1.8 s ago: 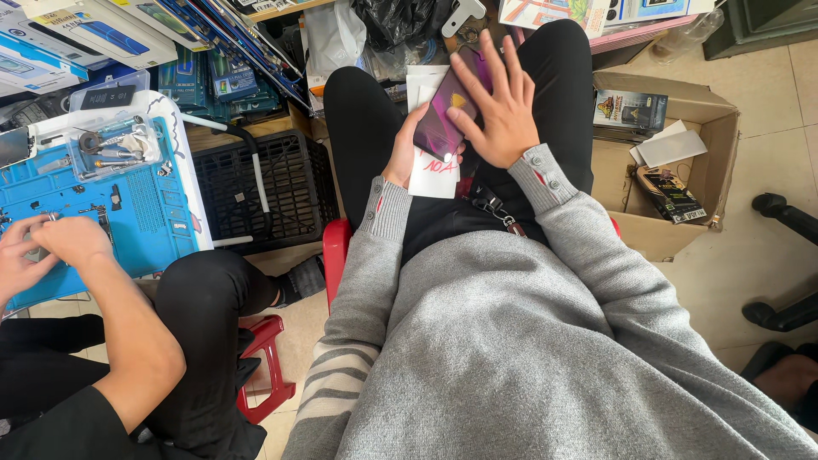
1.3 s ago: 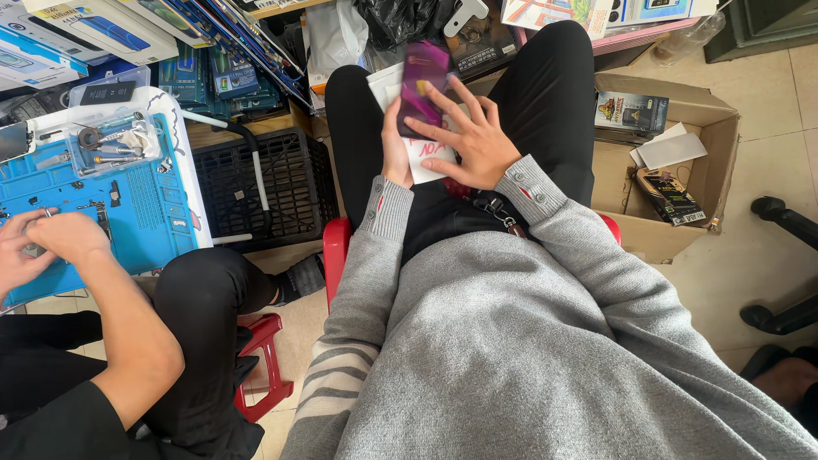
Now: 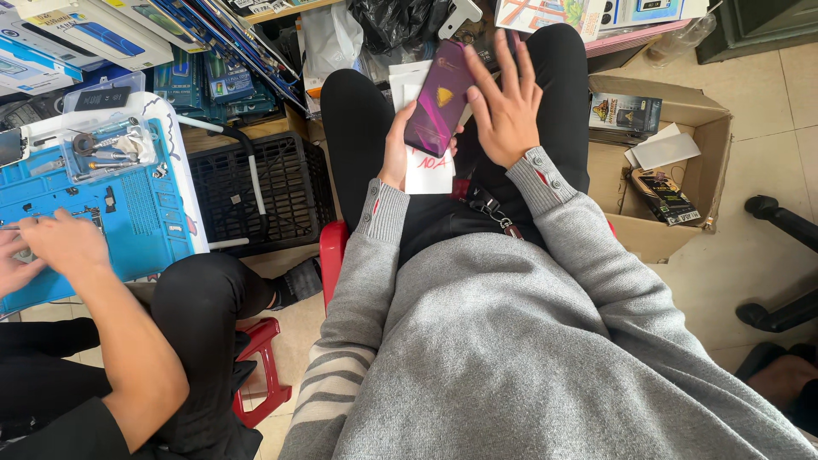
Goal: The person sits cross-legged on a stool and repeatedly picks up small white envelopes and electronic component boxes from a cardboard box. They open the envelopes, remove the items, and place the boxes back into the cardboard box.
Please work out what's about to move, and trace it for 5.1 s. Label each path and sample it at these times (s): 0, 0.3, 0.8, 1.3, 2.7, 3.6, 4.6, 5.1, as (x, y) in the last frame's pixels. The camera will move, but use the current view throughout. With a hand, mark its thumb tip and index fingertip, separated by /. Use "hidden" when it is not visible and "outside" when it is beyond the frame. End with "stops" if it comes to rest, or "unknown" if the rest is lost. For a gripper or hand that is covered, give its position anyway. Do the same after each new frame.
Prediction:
purple screen protector: (441, 97) (432, 95) (446, 103) (450, 109) (413, 86) (488, 68) (504, 45) (509, 42)
white envelope with red writing: (429, 166) (428, 163) (429, 170) (430, 173) (424, 150) (433, 133) (448, 143) (448, 145)
plain white envelope: (405, 84) (393, 84) (417, 88) (418, 87) (372, 86) (390, 97) (410, 100) (410, 101)
left hand: (415, 101)/(454, 110) (404, 99)/(444, 104) (423, 105)/(461, 121) (426, 106)/(460, 125) (386, 97)/(406, 97) (433, 105)/(428, 112) (450, 122)/(447, 111) (450, 125)/(448, 114)
right hand: (472, 90)/(467, 51) (455, 107)/(448, 67) (463, 94)/(465, 51) (454, 104)/(451, 66) (437, 133)/(421, 119) (504, 67)/(508, 82) (517, 57)/(520, 64) (526, 55)/(531, 68)

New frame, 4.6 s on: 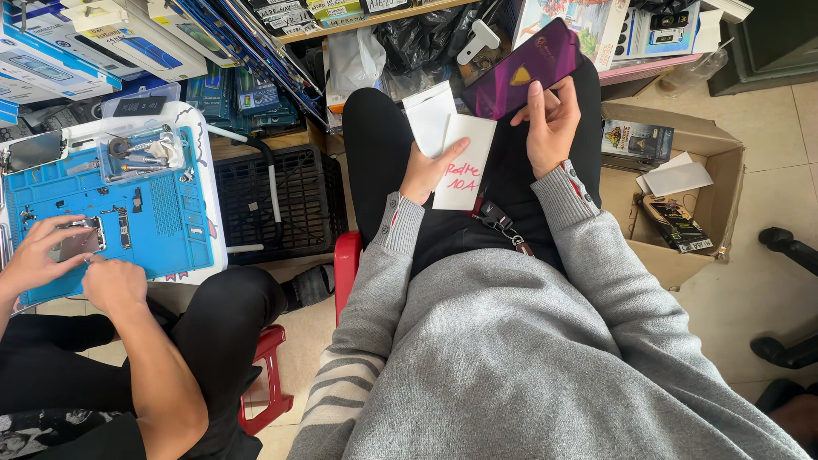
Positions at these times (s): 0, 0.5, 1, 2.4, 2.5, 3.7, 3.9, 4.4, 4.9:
purple screen protector: (521, 73) (527, 71) (529, 72) (487, 109) (482, 115) hidden hidden hidden hidden
white envelope with red writing: (464, 162) (464, 164) (463, 165) (463, 172) (463, 171) (551, 81) (642, 80) (798, 142) (668, 179)
plain white envelope: (429, 120) (430, 121) (429, 120) hidden hidden (426, 134) (427, 135) (429, 137) (434, 137)
left hand: (467, 142)/(464, 132) (467, 145)/(465, 134) (467, 144)/(463, 133) (471, 141)/(465, 133) (472, 139)/(465, 132) (457, 129)/(446, 112) (454, 131)/(444, 116) (457, 133)/(446, 119) (440, 120)/(456, 117)
right hand: (534, 85)/(536, 91) (543, 83)/(547, 95) (544, 84)/(549, 98) (506, 100)/(503, 90) (497, 106)/(494, 102) (559, 87)/(560, 88) (650, 86)/(656, 80) (809, 148)/(809, 150) (640, 196)/(648, 201)

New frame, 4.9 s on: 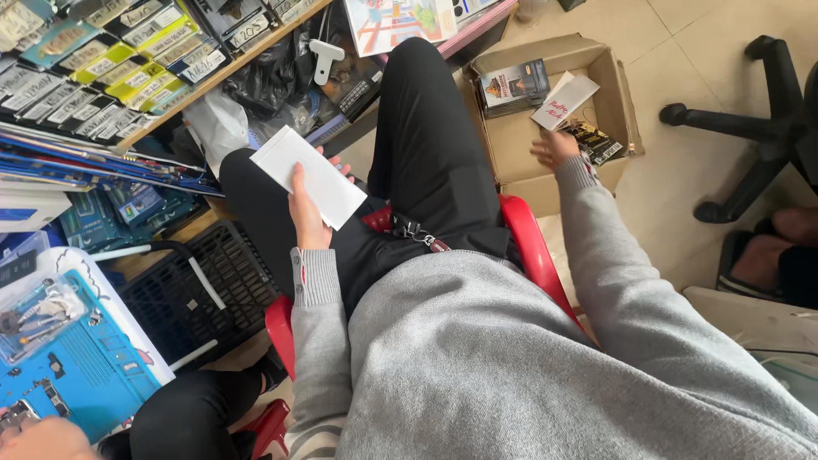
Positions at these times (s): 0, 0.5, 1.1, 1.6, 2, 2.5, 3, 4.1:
plain white envelope: (308, 178) (324, 183) (337, 187) (339, 186) (341, 186) (339, 188) (341, 189) (334, 186)
purple screen protector: hidden hidden hidden hidden hidden hidden (340, 150) (381, 102)
left hand: (304, 161)/(322, 149) (330, 174)/(348, 169) (345, 178)/(363, 178) (345, 178)/(363, 177) (349, 181)/(363, 176) (349, 180)/(366, 185) (350, 180)/(367, 177) (321, 169)/(356, 163)
right hand: (540, 131)/(551, 132) (334, 110)/(325, 109) (340, 143)/(352, 136) (343, 139)/(347, 141) (345, 140)/(353, 144) (343, 149)/(348, 148) (343, 147)/(347, 147) (401, 61)/(405, 71)

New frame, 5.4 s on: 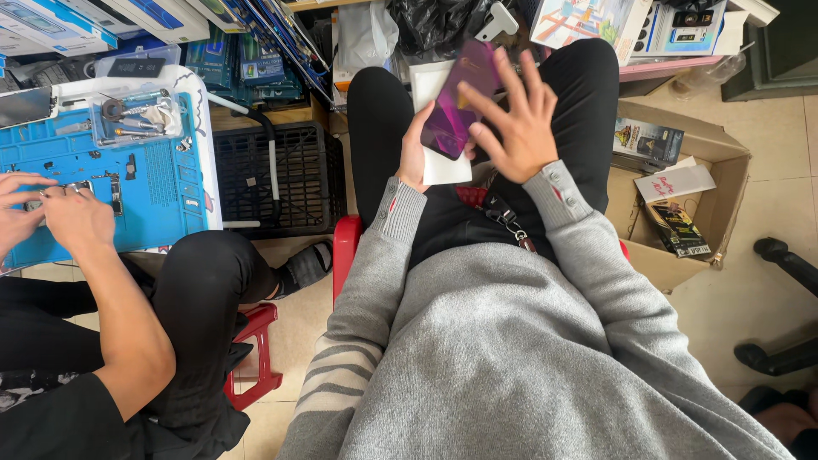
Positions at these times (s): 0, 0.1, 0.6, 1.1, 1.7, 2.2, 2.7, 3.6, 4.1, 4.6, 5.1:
plain white envelope: (441, 134) (445, 132) (442, 130) (436, 125) (432, 126) (448, 129) (422, 124) (465, 136) (469, 141) (471, 142) (474, 151)
purple screen protector: (461, 98) (472, 106) (468, 102) (460, 100) (448, 90) (477, 108) (446, 89) (553, 61) (547, 56) (533, 58) (529, 76)
remaining white envelopes: hidden hidden hidden hidden hidden hidden hidden (434, 97) (444, 101) (441, 99) (453, 104)
left hand: (432, 103)/(469, 123) (440, 104)/(482, 117) (435, 107)/(447, 95) (429, 105)/(441, 92) (420, 98)/(446, 89) (448, 106)/(482, 123) (424, 95)/(442, 94) (465, 121)/(462, 115) (475, 128)/(471, 125) (472, 124)/(474, 118) (480, 134)/(481, 117)
right hand: (471, 126)/(461, 86) (486, 108)/(484, 66) (455, 135)/(447, 94) (444, 145)/(438, 102) (467, 129)/(457, 94) (484, 105)/(496, 57) (440, 160)/(426, 135) (557, 74)/(566, 63) (547, 73)/(565, 54) (535, 75)/(538, 82) (536, 73)/(578, 35)

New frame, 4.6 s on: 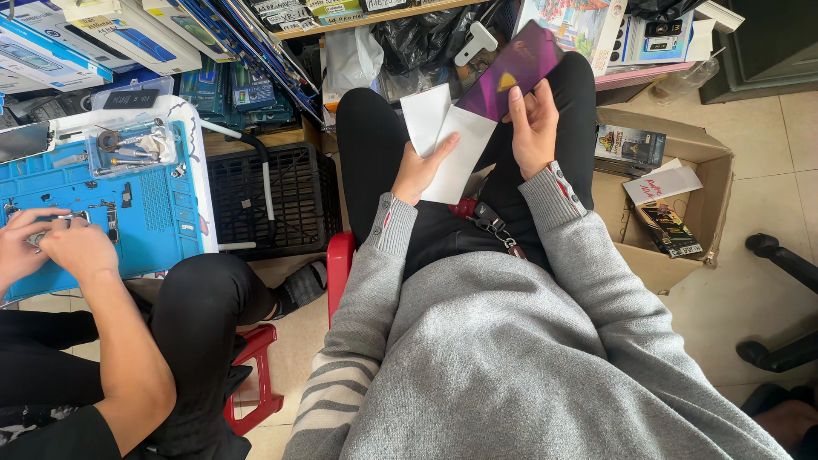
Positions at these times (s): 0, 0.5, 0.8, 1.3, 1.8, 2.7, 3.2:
plain white envelope: (458, 156) (462, 164) (459, 164) (444, 144) (702, 131) (664, 182) (664, 182)
purple screen protector: (510, 74) (507, 91) (480, 104) hidden hidden hidden hidden
remaining white envelopes: (426, 116) (437, 120) (430, 117) (405, 106) (439, 129) (464, 117) (444, 84)
left hand: (456, 139)/(458, 133) (465, 149)/(465, 132) (461, 141)/(460, 127) (454, 114)/(437, 109) (446, 119)/(455, 130) (476, 115)/(479, 121) (449, 91)/(459, 96)
right hand: (513, 90)/(516, 96) (514, 88)/(551, 51) (491, 102)/(487, 95) (460, 140)/(468, 132) (736, 118)/(747, 117) (643, 198)/(645, 200) (467, 44)/(464, 40)

